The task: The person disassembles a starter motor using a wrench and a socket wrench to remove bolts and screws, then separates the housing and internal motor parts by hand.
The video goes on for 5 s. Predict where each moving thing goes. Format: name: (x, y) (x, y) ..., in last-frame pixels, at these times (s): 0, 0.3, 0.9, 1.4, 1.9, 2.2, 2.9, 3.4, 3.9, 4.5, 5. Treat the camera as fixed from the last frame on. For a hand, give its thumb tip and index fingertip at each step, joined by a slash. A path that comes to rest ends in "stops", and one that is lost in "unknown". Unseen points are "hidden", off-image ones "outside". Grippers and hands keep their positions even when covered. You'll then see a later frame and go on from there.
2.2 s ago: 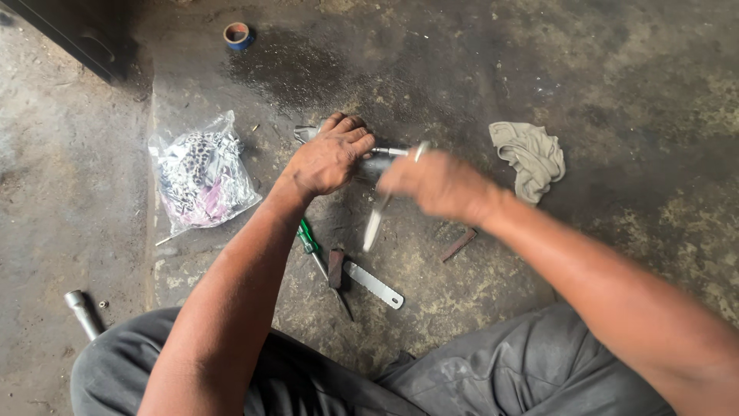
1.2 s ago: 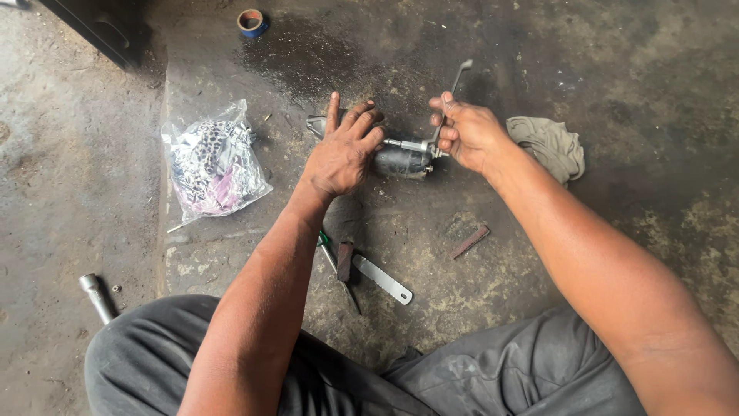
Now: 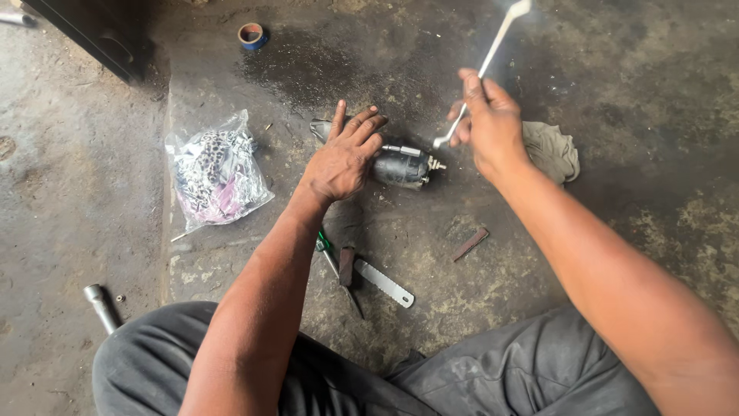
silver ring wrench: (480, 76) (452, 114) (417, 141) (426, 89) (447, 113) (428, 125) (427, 102) (451, 119) (420, 174) (456, 93) (452, 118)
right hand: (461, 86)/(449, 82) (446, 106)/(433, 113) (413, 151)/(407, 149) (428, 123)/(417, 112) (442, 109)/(427, 117) (415, 154)/(414, 158) (427, 134)/(419, 125) (446, 113)/(434, 120) (419, 155)/(415, 169) (447, 109)/(435, 97) (449, 112)/(434, 122)

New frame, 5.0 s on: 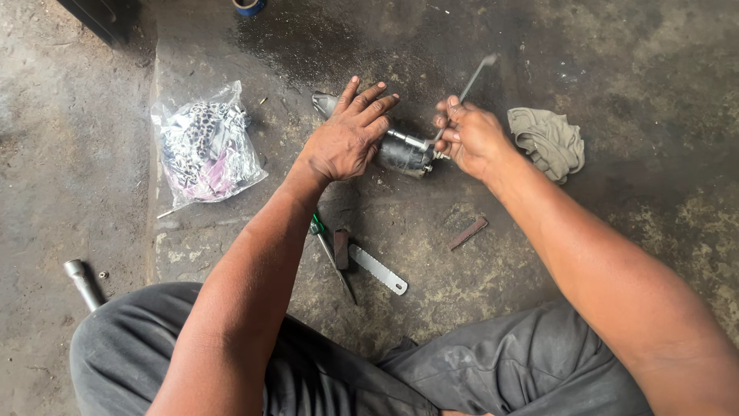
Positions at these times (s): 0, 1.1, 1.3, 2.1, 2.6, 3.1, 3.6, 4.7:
starter motor: (378, 141) (381, 139) (381, 141) (413, 168) (394, 145) (388, 107) (400, 116) (395, 114)
silver ring wrench: (460, 102) (425, 234) stops
slim metal socket with extension: (408, 139) (402, 168) (399, 221) (395, 241) (394, 215) (505, 109) (457, 57) (432, 56)
beige cloth rag: (550, 142) (533, 151) (529, 126) (346, 87) (351, 128) (378, 135) (381, 165) (398, 160)
left hand: (373, 144)/(387, 124) (388, 174)/(392, 160) (415, 166)/(404, 135) (271, 15)/(307, 6) (388, 179)/(424, 121) (400, 139)/(388, 65) (418, 157)/(410, 68) (421, 96)/(415, 81)
right hand: (455, 96)/(439, 106) (523, 149)/(530, 127) (518, 102)/(528, 92) (440, 117)/(445, 98) (389, 223)/(403, 210) (503, 94)/(492, 82) (445, 61)/(461, 21) (425, 80)/(433, 67)

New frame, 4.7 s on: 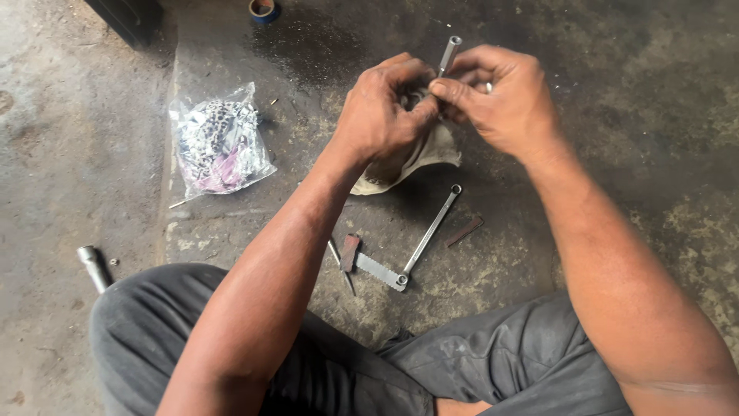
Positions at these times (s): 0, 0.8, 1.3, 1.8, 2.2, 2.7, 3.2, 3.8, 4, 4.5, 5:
starter motor: (410, 113) (395, 109) (399, 110) (406, 113) (410, 114) (413, 116) (409, 116) (415, 115) (421, 119) (422, 117) (429, 116)
silver ring wrench: (431, 233) (431, 233) (426, 240) (465, 162) (584, 83) (593, 106) (560, 14) (490, 126) (553, 84) (580, 99) (565, 98)
slim metal socket with extension: (446, 62) (415, 59) (422, 62) (435, 67) (445, 65) (433, 78) (441, 74) (446, 73) (453, 77) (454, 78) (460, 83)
green-handled screwdriver: (334, 250) (184, 251) (68, 310) (68, 310) (68, 310) (68, 310) (68, 310) hidden hidden hidden hidden
left hand: (433, 100)/(428, 86) (422, 100)/(419, 81) (425, 105)/(427, 78) (428, 108)/(436, 87) (433, 114)/(439, 93) (437, 115)/(439, 92) (432, 114)/(437, 97) (433, 113)/(440, 94) (437, 117)/(442, 97) stops
right hand: (437, 86)/(445, 74) (203, 262)/(183, 235) (392, 257)/(386, 256) (462, 183)/(451, 138) (482, 52)/(467, 17) (487, 73)/(462, 42) (555, 33)/(550, 17) (506, 156)/(503, 161) (547, 93)/(544, 95) (533, 68)/(518, 40) (527, 76)/(509, 49)

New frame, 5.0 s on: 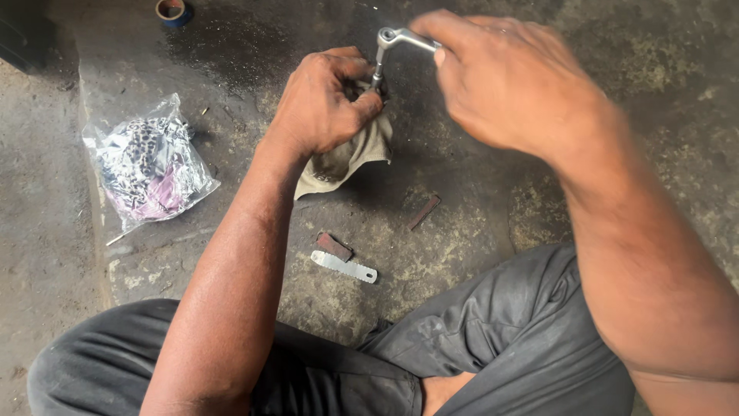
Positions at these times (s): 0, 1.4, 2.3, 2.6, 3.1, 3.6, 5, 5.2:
starter motor: (360, 102) (347, 108) (343, 112) (359, 117) (380, 126) (378, 126) (379, 132) (384, 135)
silver ring wrench: (485, 67) (473, 29) (500, 10) (501, 79) (513, 94) (522, 89) (502, 137) (489, 147)
slim metal socket with extension: (379, 64) (371, 59) (392, 25) (390, 77) (406, 79) (412, 88) (410, 87) (416, 86)
beige cloth rag: (350, 157) (327, 134) (319, 140) (342, 140) (358, 149) (357, 154) (359, 156) (341, 154)
left hand: (373, 100)/(376, 82) (365, 139)/(350, 84) (353, 146)/(347, 85) (376, 144)/(358, 87) (396, 154)/(373, 79) (390, 161)/(384, 102) (400, 167)/(374, 99) (412, 164)/(374, 102)
right hand: (446, 50)/(426, 26) (368, 61)/(382, 24) (404, 5)/(423, 7) (392, 60)/(413, 57) (401, 61)/(422, 48) (407, 67)/(436, 66) (407, 56)/(437, 58) (414, 58)/(423, 83)

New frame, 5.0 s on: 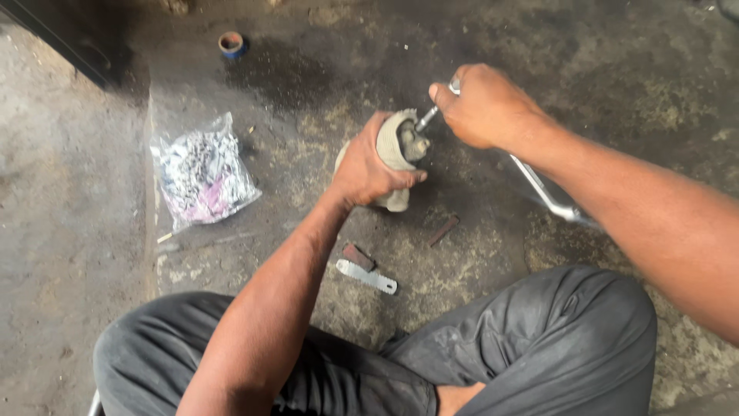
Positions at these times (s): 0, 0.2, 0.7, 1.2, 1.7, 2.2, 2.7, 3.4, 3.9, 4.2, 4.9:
starter motor: (404, 148) (408, 151) (403, 162) (383, 146) (383, 147) (382, 152) (390, 142) (350, 134) (342, 125) stops
silver ring wrench: (512, 156) (500, 165) (525, 131) (551, 88) (459, 179) (459, 179) (459, 179) (446, 180) (444, 179) (442, 180) (462, 159)
slim metal socket with extension: (433, 112) (438, 112) (442, 143) (465, 100) (407, 161) hidden hidden (399, 172) (390, 180) (391, 176) (410, 114)
beige cloth rag: (387, 165) (372, 163) (384, 177) (366, 169) (363, 167) (348, 174) (362, 149) (341, 189) stops
left hand: (420, 179)/(402, 120) (432, 177)/(402, 123) (406, 197)/(420, 146) (395, 185)/(396, 124) (382, 179)/(378, 118) (379, 111)/(374, 120) (361, 171)/(367, 121) (377, 162)/(346, 109) (370, 152)/(337, 100) (365, 155)/(339, 104) (362, 152)/(339, 102)
right hand: (433, 86)/(458, 89) (438, 88)/(445, 110) (442, 144)/(456, 143) (468, 106)/(482, 102) (392, 175)/(400, 103) (368, 162)/(393, 101) (384, 141)/(405, 92) (411, 182)/(409, 145) (408, 179)/(407, 151) (406, 178)/(406, 161) (436, 93)/(414, 111)

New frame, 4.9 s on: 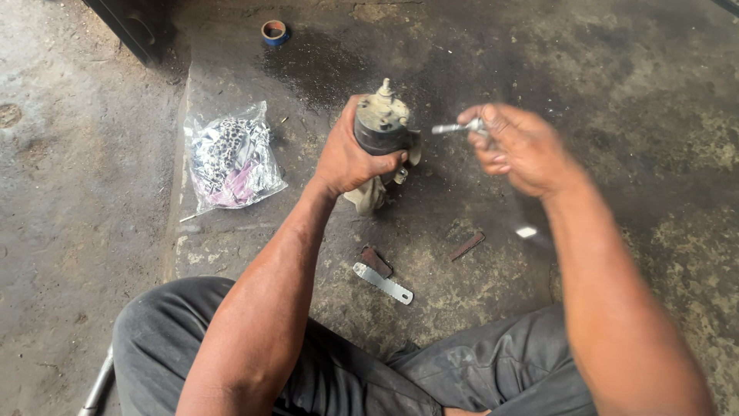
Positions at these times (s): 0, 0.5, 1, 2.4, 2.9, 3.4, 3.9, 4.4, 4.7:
starter motor: (383, 132) (397, 140) (411, 163) (417, 150) (406, 138) stops
silver ring wrench: (505, 179) (531, 157) (543, 116) (487, 178) stops
slim metal socket with extension: (456, 127) (440, 114) (444, 164) (473, 123) (448, 113) stops
left hand: (401, 160)/(383, 106) (416, 166)/(397, 106) (406, 196)/(425, 137) (420, 184)/(425, 126) (415, 168)/(411, 114) stops
right hand: (487, 108)/(460, 124) (456, 76)/(450, 103) (461, 160)/(462, 159) (482, 112)/(480, 100) (451, 105)/(444, 83) (469, 87)/(463, 64) (453, 96)/(449, 76) (451, 88)/(452, 71) (453, 102)/(452, 79)

